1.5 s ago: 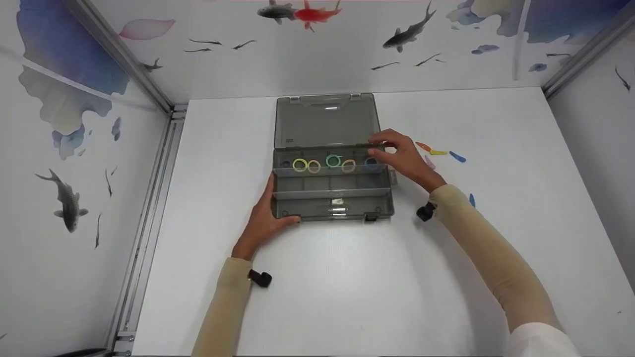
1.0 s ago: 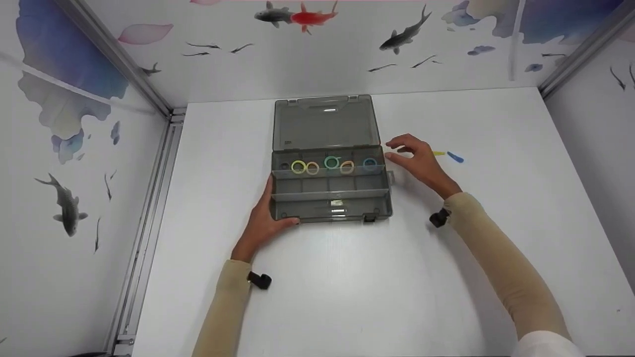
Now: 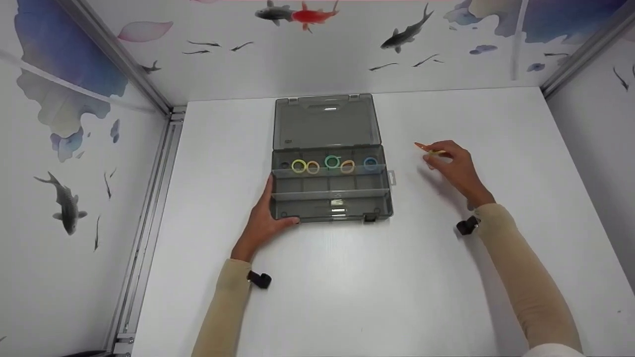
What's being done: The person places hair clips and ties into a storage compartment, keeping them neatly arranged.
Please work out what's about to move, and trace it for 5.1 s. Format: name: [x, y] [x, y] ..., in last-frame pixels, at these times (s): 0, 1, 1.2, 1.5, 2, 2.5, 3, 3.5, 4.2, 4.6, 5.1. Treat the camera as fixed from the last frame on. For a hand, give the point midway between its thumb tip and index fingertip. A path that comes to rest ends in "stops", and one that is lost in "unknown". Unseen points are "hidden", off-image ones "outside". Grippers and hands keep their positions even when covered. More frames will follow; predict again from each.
right hand: [429, 155] [460, 155] [461, 156] [460, 157] [458, 160] [460, 160] [461, 160] [462, 160] [461, 162] [458, 160] [453, 159]

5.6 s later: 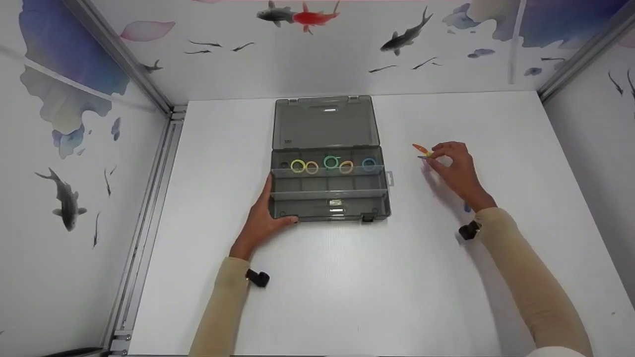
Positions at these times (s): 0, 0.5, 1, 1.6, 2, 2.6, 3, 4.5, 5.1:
blue hair clip: [425, 157] [406, 162] [395, 162] [383, 164] [370, 171] hidden hidden hidden hidden
right hand: [432, 163] [414, 166] [402, 167] [389, 170] [378, 177] [360, 182] [347, 180] [319, 183] [314, 185]

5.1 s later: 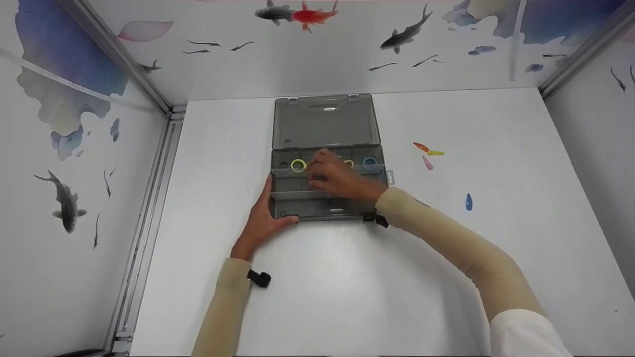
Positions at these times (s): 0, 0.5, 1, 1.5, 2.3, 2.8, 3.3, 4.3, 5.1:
right hand: [314, 184] [312, 185] [318, 176] [343, 171] [383, 166] [406, 166] [425, 165] [433, 166] [432, 167]

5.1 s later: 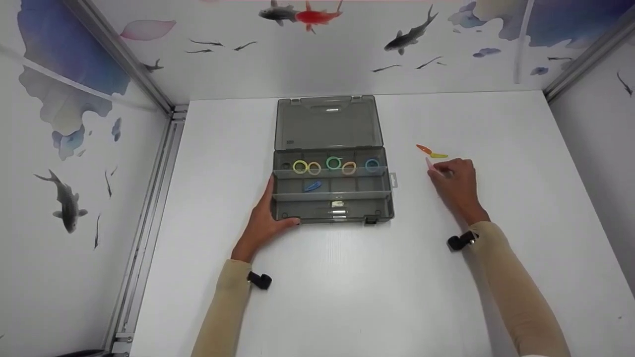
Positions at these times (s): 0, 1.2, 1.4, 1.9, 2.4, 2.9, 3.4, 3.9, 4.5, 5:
pink hair clip: [430, 165] [428, 165] [428, 165] [425, 161] [413, 161] [399, 163] [372, 172] [359, 178] [352, 182] [336, 181]
right hand: [435, 169] [433, 169] [435, 169] [433, 167] [421, 164] [404, 166] [381, 176] [368, 182] [361, 185] [345, 183]

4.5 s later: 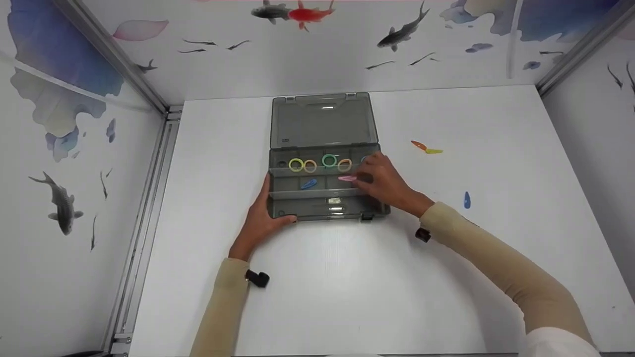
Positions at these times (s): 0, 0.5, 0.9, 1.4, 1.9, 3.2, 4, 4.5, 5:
pink hair clip: [347, 178] [332, 178] [321, 177] [310, 178] [302, 180] [305, 187] stops
right hand: [356, 181] [341, 180] [330, 179] [320, 180] [311, 180] [321, 174] [359, 167] [385, 169] [419, 167]

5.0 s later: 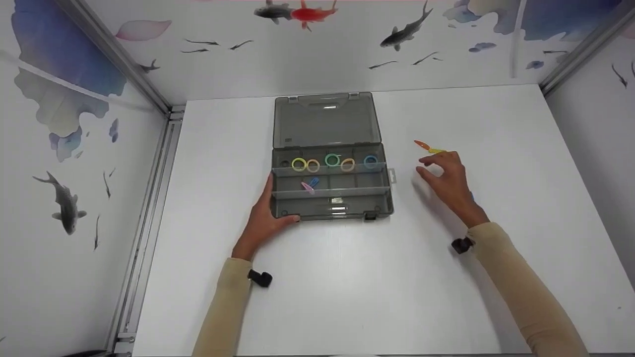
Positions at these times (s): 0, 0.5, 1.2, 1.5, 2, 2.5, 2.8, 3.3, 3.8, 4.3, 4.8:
blue hair clip: [470, 199] [470, 199] [470, 199] [470, 199] [470, 199] [469, 198] [467, 198] [465, 193] [467, 188] [459, 180] [446, 172]
right hand: [422, 166] [442, 177] [465, 182] [471, 187] [476, 193] [475, 200] [471, 202] [472, 199] [474, 194] [465, 186] [453, 177]

